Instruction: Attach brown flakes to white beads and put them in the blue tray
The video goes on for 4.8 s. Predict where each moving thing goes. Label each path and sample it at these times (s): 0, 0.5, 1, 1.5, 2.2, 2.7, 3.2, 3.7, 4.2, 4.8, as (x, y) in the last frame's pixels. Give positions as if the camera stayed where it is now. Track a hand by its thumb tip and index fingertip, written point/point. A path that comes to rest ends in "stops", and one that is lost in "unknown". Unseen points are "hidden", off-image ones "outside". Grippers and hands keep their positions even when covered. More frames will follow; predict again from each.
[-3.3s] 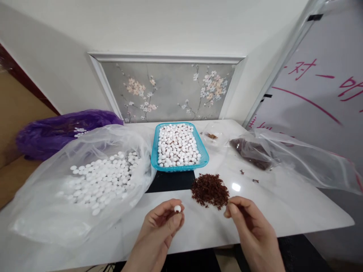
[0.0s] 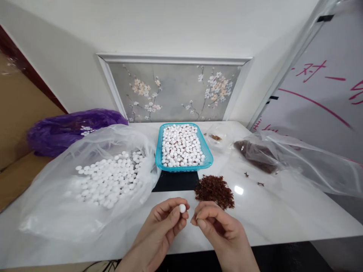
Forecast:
white bead: (183, 208) (187, 208) (186, 209) (186, 209) (181, 205) (188, 209) (186, 206) (184, 157) hidden hidden
brown flake: (195, 218) (190, 212) (189, 213) (188, 213) hidden hidden hidden hidden hidden hidden
left hand: (181, 206)/(185, 202) (187, 206)/(189, 206) (186, 210)/(186, 208) (187, 212)/(184, 209) (184, 207)/(182, 202) (192, 209)/(189, 207) (190, 208)/(187, 202) (186, 160)/(187, 155) (138, 173)/(147, 167) (144, 177)/(147, 172)
right hand: (199, 219)/(199, 224) (192, 212)/(192, 215) (192, 213)/(190, 217) (191, 211)/(190, 216) (231, 215)/(229, 211) (227, 211)/(224, 206) (227, 208)/(223, 207) (226, 211)/(224, 206) (223, 212)/(223, 210) (218, 207)/(215, 206)

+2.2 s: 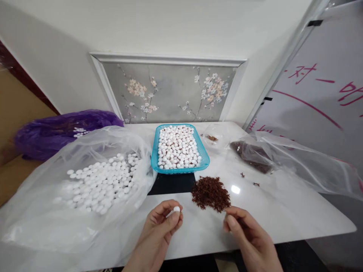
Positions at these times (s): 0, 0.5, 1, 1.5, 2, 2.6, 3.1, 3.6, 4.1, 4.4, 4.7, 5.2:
white bead: (177, 209) (185, 213) (183, 210) (181, 160) hidden hidden hidden hidden hidden hidden hidden hidden
white bead: hidden hidden hidden hidden hidden (148, 182) (189, 213) (186, 214) (186, 216) (187, 217) (188, 218) (190, 221)
brown flake: hidden hidden hidden (218, 211) (216, 211) (211, 212) (202, 219) (192, 215) (190, 217) (190, 218) stops
left hand: (180, 211)/(178, 206) (189, 213)/(186, 211) (187, 212)/(184, 205) (182, 162)/(183, 158) (133, 176)/(143, 171) (139, 182)/(142, 176) (189, 210)/(191, 208) (186, 213)/(187, 208) (186, 211)/(188, 212) (186, 213)/(187, 212) (187, 215)/(189, 214) (190, 219)/(191, 216)
right hand: (228, 218)/(226, 214) (224, 213)/(221, 208) (224, 210)/(220, 209) (223, 213)/(221, 208) (220, 214)/(220, 212) (215, 210)/(211, 209) (205, 218)/(203, 224) (197, 217)/(195, 224) (195, 218)/(194, 225) (195, 218)/(194, 225) (195, 218)/(193, 226) (194, 218)/(196, 222)

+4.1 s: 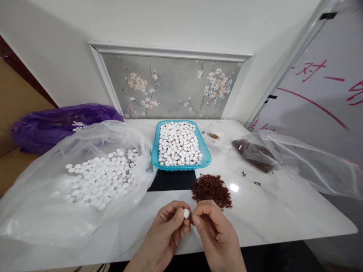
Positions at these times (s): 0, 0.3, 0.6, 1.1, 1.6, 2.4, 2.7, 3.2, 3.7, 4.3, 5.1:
white bead: (186, 213) (187, 214) (188, 216) (190, 218) (187, 213) (183, 211) (185, 213) (187, 209) (187, 217) (187, 213) (180, 154)
left hand: (186, 209)/(188, 209) (186, 211)/(187, 209) (187, 212)/(189, 211) (190, 216)/(191, 213) (186, 209)/(189, 208) (188, 214)/(187, 208) (191, 216)/(187, 209) (193, 215)/(189, 203) (195, 220)/(190, 214) (195, 220)/(190, 207) (181, 161)/(185, 151)
right hand: (195, 216)/(194, 222) (195, 216)/(194, 222) (195, 216)/(193, 224) (194, 215)/(196, 219) (197, 212)/(197, 214) (203, 226)/(202, 238) (207, 226)/(205, 237) (224, 210)/(222, 206) (224, 209)/(221, 208) (224, 210)/(221, 209) (225, 213)/(223, 212)

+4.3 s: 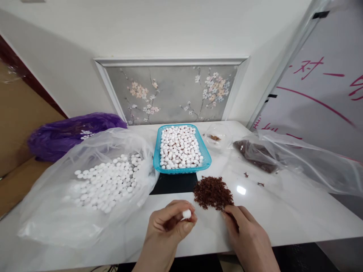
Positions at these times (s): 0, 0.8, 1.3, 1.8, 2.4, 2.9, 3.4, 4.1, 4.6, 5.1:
white bead: (187, 214) (180, 157) hidden hidden hidden hidden hidden hidden hidden hidden
white bead: hidden hidden (131, 189) (132, 186) (172, 207) (171, 217) (172, 218) (171, 219) (171, 213) (174, 214)
brown flake: (223, 210) (224, 213) hidden hidden (188, 217) (174, 221) (173, 221) (173, 220) (173, 215) hidden
left hand: (194, 220)/(189, 208) (181, 164)/(185, 154) (126, 190)/(135, 185) (131, 190)/(134, 184) (171, 209)/(172, 202) (170, 210)/(175, 218) (169, 210)/(174, 218) (171, 213)/(174, 219) (169, 209)/(172, 210) (177, 217)/(176, 208)

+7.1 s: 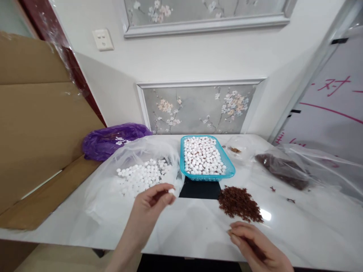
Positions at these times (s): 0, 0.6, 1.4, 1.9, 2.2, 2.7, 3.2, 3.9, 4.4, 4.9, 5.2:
white bead: (172, 192) (208, 214) (210, 217) (210, 219) (212, 221) (211, 221) (213, 222) (210, 218) (208, 215) (208, 216) (207, 212)
brown flake: (229, 231) (221, 224) (214, 218) (213, 219) (215, 221) (214, 221) hidden hidden (209, 218) (208, 218) hidden
left hand: (171, 193)/(172, 188) (206, 209)/(208, 210) (208, 210)/(213, 217) (209, 214)/(212, 218) (211, 216)/(214, 219) (210, 216)/(214, 220) (213, 217)/(216, 220) (213, 216)/(216, 220) (210, 219)/(208, 209) (210, 219)/(208, 210) (209, 216)/(207, 208)
right hand: (233, 239)/(232, 237) (223, 223)/(220, 227) (216, 220)/(216, 228) (215, 220)/(215, 231) (216, 221)/(217, 230) (214, 220)/(216, 230) (215, 220)/(218, 227) (212, 217)/(220, 223) (226, 218)/(224, 225) (224, 219)/(224, 228) (223, 220)/(222, 228)

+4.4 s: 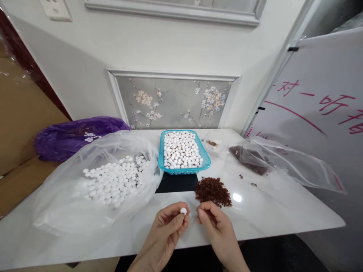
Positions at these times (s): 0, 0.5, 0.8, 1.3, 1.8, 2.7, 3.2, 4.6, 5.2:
white bead: (183, 211) (183, 212) (182, 208) (185, 214) (189, 221) hidden hidden hidden hidden
brown flake: hidden hidden hidden hidden (216, 205) (224, 206) (222, 207) (188, 214) hidden
left hand: (184, 215)/(184, 205) (184, 215)/(183, 206) (183, 212)/(183, 204) (188, 212)/(182, 215) (184, 221)/(191, 214) (172, 167)/(175, 157) (131, 185)/(139, 181) (185, 209)/(188, 212) (188, 213)/(190, 217)
right hand: (200, 211)/(199, 217) (199, 212)/(198, 221) (198, 213)/(197, 221) (196, 215)/(196, 224) (224, 206)/(220, 203) (228, 210)/(227, 201) (227, 210)/(225, 205) (190, 214)/(190, 222) (188, 214)/(191, 223)

